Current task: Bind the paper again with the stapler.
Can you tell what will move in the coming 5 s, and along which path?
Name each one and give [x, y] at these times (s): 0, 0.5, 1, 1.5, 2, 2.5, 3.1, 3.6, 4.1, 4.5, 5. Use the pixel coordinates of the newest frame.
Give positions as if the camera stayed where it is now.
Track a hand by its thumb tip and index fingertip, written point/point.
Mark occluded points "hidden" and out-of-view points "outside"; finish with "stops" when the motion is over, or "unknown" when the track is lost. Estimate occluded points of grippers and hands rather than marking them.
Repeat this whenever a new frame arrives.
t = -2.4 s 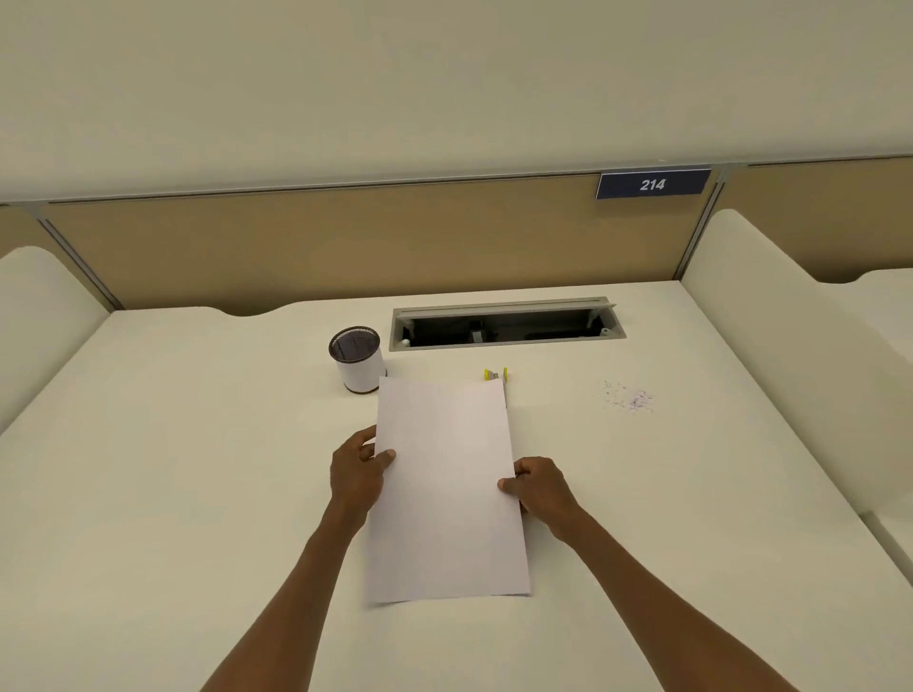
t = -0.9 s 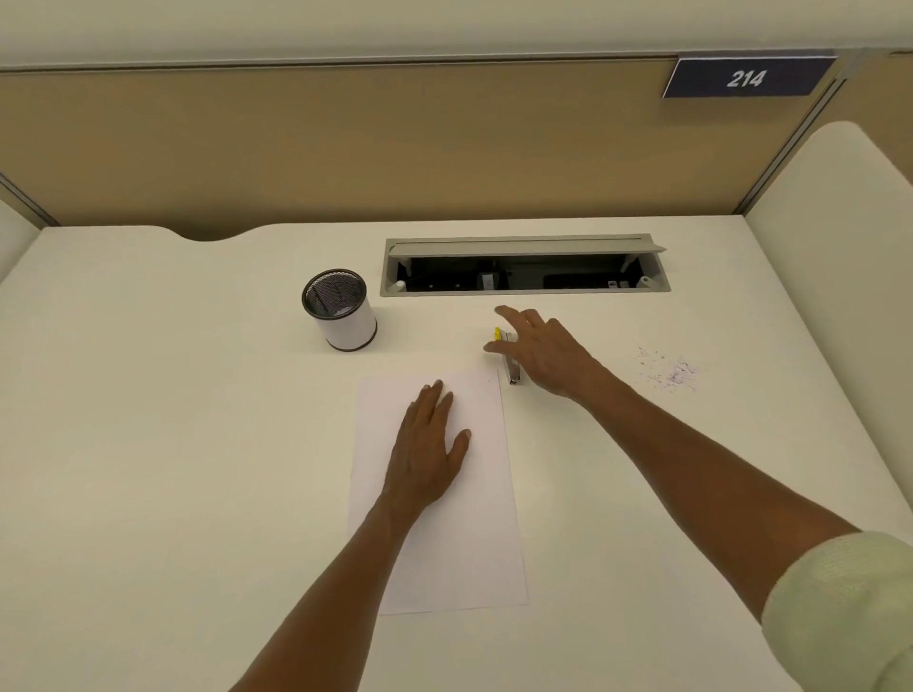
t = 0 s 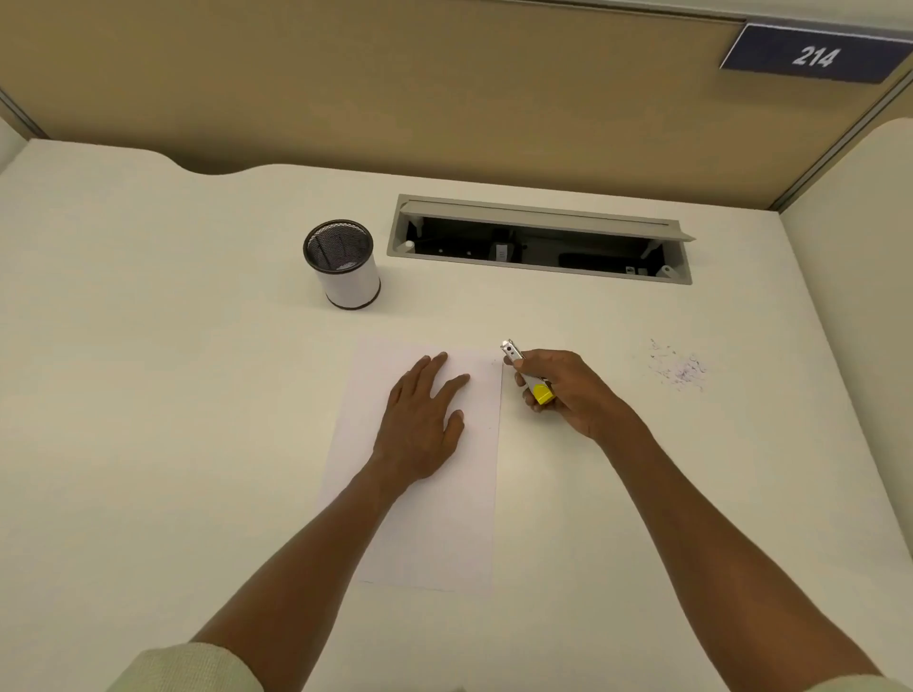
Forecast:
small silver and yellow stapler: [526, 372] [526, 366] [518, 368] [514, 362] [523, 359] [513, 381] [509, 369] [505, 363] [500, 363] [497, 363] [513, 372]
left hand: [456, 410]/[460, 376] [475, 411]/[463, 374] [479, 414]/[464, 372] [479, 414]/[464, 372] [479, 414]/[464, 372] [482, 410]/[463, 369] [491, 395]/[482, 360] stops
right hand: [518, 365]/[508, 369] [517, 369]/[517, 361] [512, 375]/[510, 364] [506, 366]/[505, 359] [511, 346]/[518, 356] [515, 393]/[505, 379] [504, 374]/[504, 360] [502, 366]/[498, 369] [506, 370]/[492, 360] [513, 374]/[494, 363] [509, 379]/[505, 367]

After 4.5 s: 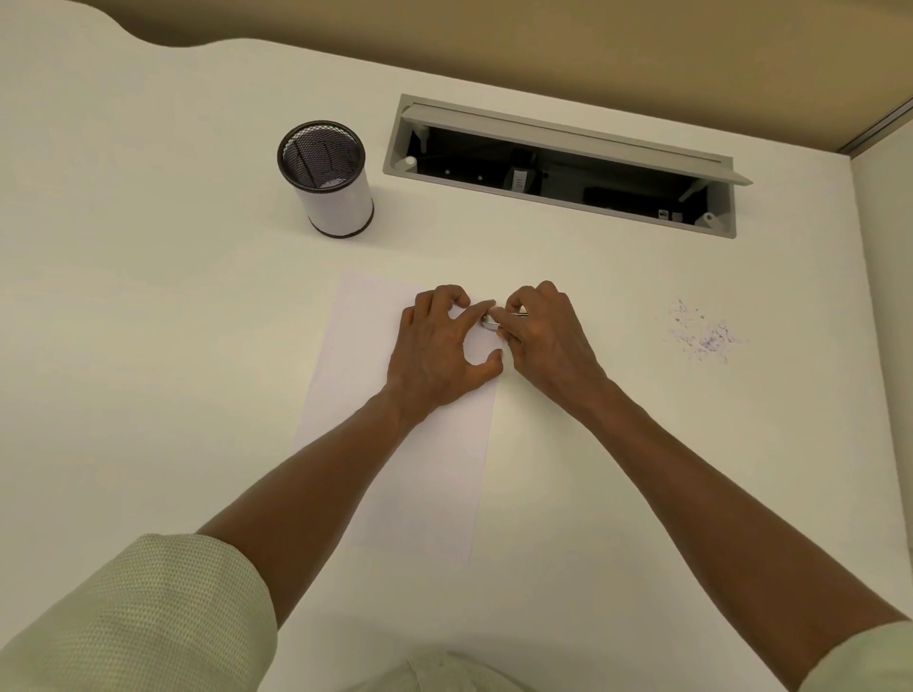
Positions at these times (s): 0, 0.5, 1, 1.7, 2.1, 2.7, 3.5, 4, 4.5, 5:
stack of white printed paper: [395, 411] [395, 411] [395, 411] [395, 411] [395, 411] [395, 411] [406, 419] [391, 441] [384, 450] [380, 448]
small silver and yellow stapler: [505, 318] [523, 332] [518, 326] [497, 323] [517, 326] [518, 299] [522, 311] [502, 353] [508, 370] [508, 359]
left hand: [496, 353]/[484, 305] [497, 352]/[484, 301] [497, 351]/[487, 306] [496, 351]/[486, 306] [496, 350]/[482, 299] [480, 350]/[481, 313] [479, 331]/[484, 319] [468, 353]/[469, 368] [491, 361]/[499, 358] [487, 361]/[501, 359]
right hand: [520, 328]/[499, 314] [515, 334]/[512, 319] [510, 327]/[508, 311] [518, 333]/[497, 311] [523, 336]/[521, 316] [514, 317]/[518, 304] [496, 310]/[511, 300] [491, 349]/[499, 336] [500, 363]/[499, 356] [503, 362]/[502, 368]

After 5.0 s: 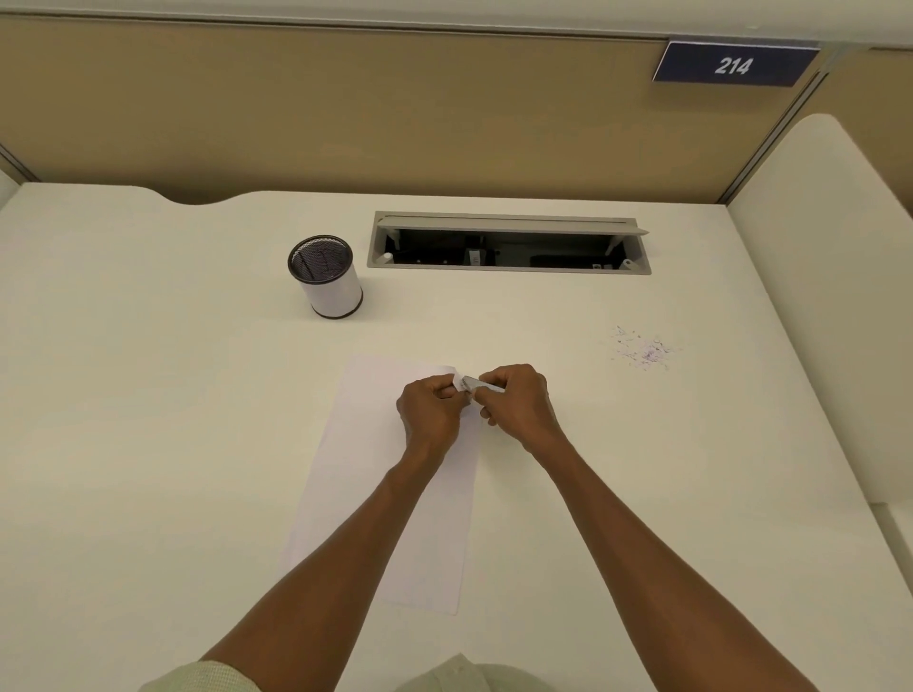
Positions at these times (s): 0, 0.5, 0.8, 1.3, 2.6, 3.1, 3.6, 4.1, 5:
small silver and yellow stapler: [482, 387] [482, 397] [485, 395] [484, 396] [500, 407] [475, 379] [477, 372] [518, 367] [480, 313]
left hand: [466, 392]/[475, 385] [471, 394]/[472, 390] [471, 397]/[472, 388] [478, 400]/[479, 392] [465, 392]/[466, 396] [464, 393]/[467, 399] [458, 388]/[460, 398] [439, 381]/[446, 386] [431, 373]/[436, 375]
right hand: [478, 389]/[478, 396] [469, 381]/[476, 405] [469, 379]/[477, 408] [475, 385]/[489, 421] [494, 394]/[492, 390] [473, 388]/[468, 384] [470, 384]/[476, 369] [516, 383]/[516, 372] [479, 315]/[488, 316]

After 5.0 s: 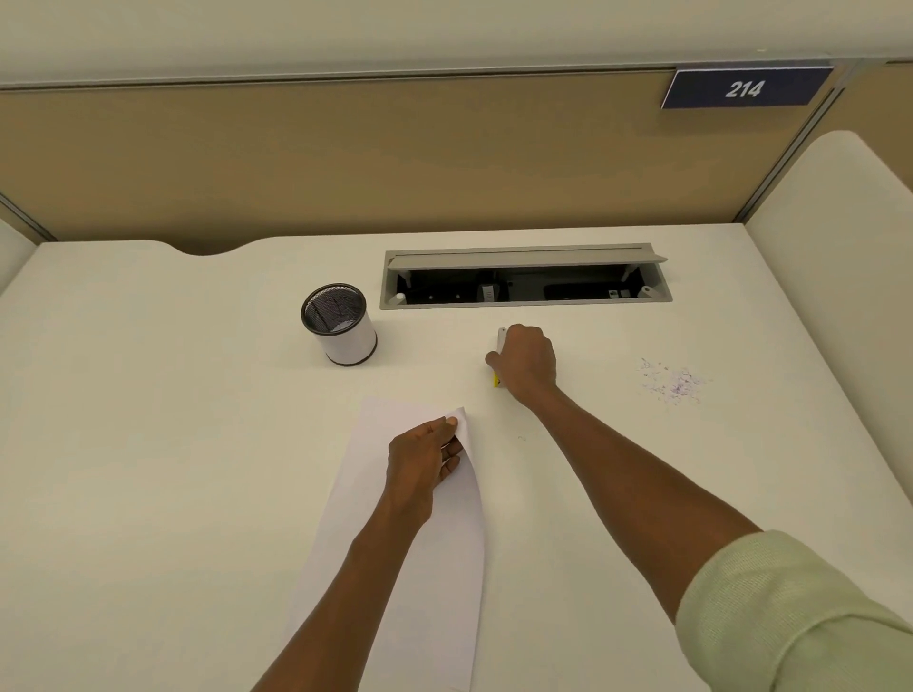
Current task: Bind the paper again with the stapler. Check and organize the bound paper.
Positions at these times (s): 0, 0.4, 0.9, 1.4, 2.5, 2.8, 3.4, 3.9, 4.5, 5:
stack of white printed paper: [399, 535] [399, 535] [398, 540] [402, 541] [430, 533] [454, 467] [462, 456] [479, 428] [493, 431] [494, 420]
left hand: [452, 422]/[458, 424] [453, 423]/[457, 425] [453, 424]/[455, 426] [455, 426]/[458, 426] [451, 398]/[464, 409] [423, 374]/[441, 374] [310, 296]/[306, 292] [343, 270]/[326, 269] [360, 254]/[342, 248] [304, 245]/[362, 280]
right hand: [498, 356]/[508, 357] [500, 345]/[520, 356] [553, 448]/[529, 432] [582, 452]/[567, 444] [570, 415]/[576, 411] [499, 436]/[496, 379] [547, 395]/[559, 416] [581, 380]/[569, 379] [597, 379]/[587, 365] [600, 367]/[588, 357]

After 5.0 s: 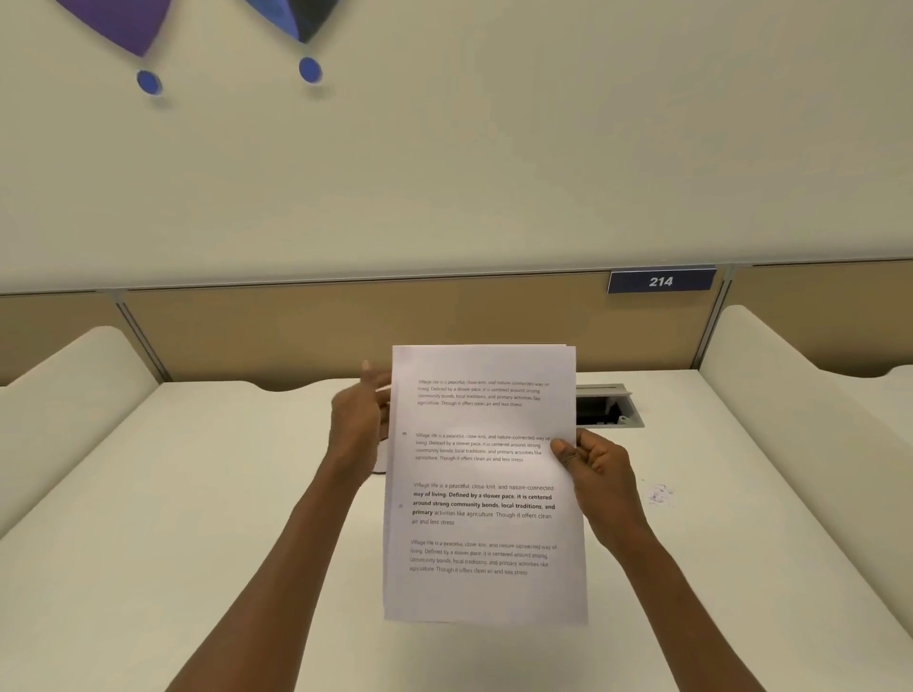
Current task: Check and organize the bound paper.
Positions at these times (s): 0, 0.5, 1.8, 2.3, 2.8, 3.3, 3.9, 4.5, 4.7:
stack of white printed paper: [485, 481] [486, 465] [481, 513] [439, 464] [468, 478] [477, 502] [477, 534] [477, 529] [475, 521]
left hand: [373, 364]/[403, 386] [430, 448]/[429, 447] [440, 512]/[433, 495] [414, 488]/[409, 465] [412, 501]/[407, 489] [408, 503]/[402, 497] [409, 556]/[397, 546] stops
right hand: [554, 442]/[545, 434] [545, 447]/[548, 436] [519, 513]/[523, 487] [531, 513]/[553, 489] [543, 496]/[548, 478] [555, 492]/[558, 480] [548, 549]/[549, 527] stops

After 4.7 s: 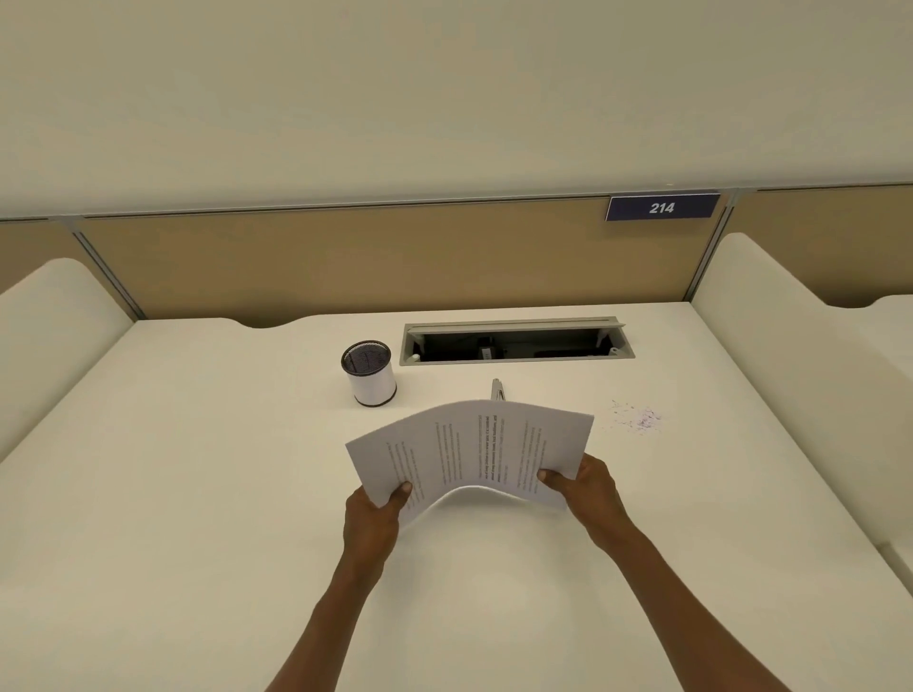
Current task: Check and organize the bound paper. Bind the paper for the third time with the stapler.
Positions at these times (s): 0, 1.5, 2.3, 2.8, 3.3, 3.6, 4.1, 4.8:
stack of white printed paper: [472, 447] [470, 481] [458, 519] [458, 527] [465, 521] [468, 515] stops
small silver and yellow stapler: [498, 391] [498, 391] [498, 391] [490, 390] [480, 381] [462, 368] [460, 377] [462, 377]
left hand: [407, 487]/[397, 473] [373, 374]/[375, 371] [405, 439]/[413, 445] [413, 450]/[421, 460] [425, 443]/[434, 451] [429, 436]/[440, 441] [441, 429]/[451, 432] [442, 425]/[452, 428]
right hand: [541, 474]/[542, 452] [514, 398]/[509, 384] [510, 448]/[510, 451] [489, 394]/[509, 402] [475, 382]/[478, 394] [462, 377]/[458, 374] [456, 391]/[455, 375] [457, 391]/[456, 374]

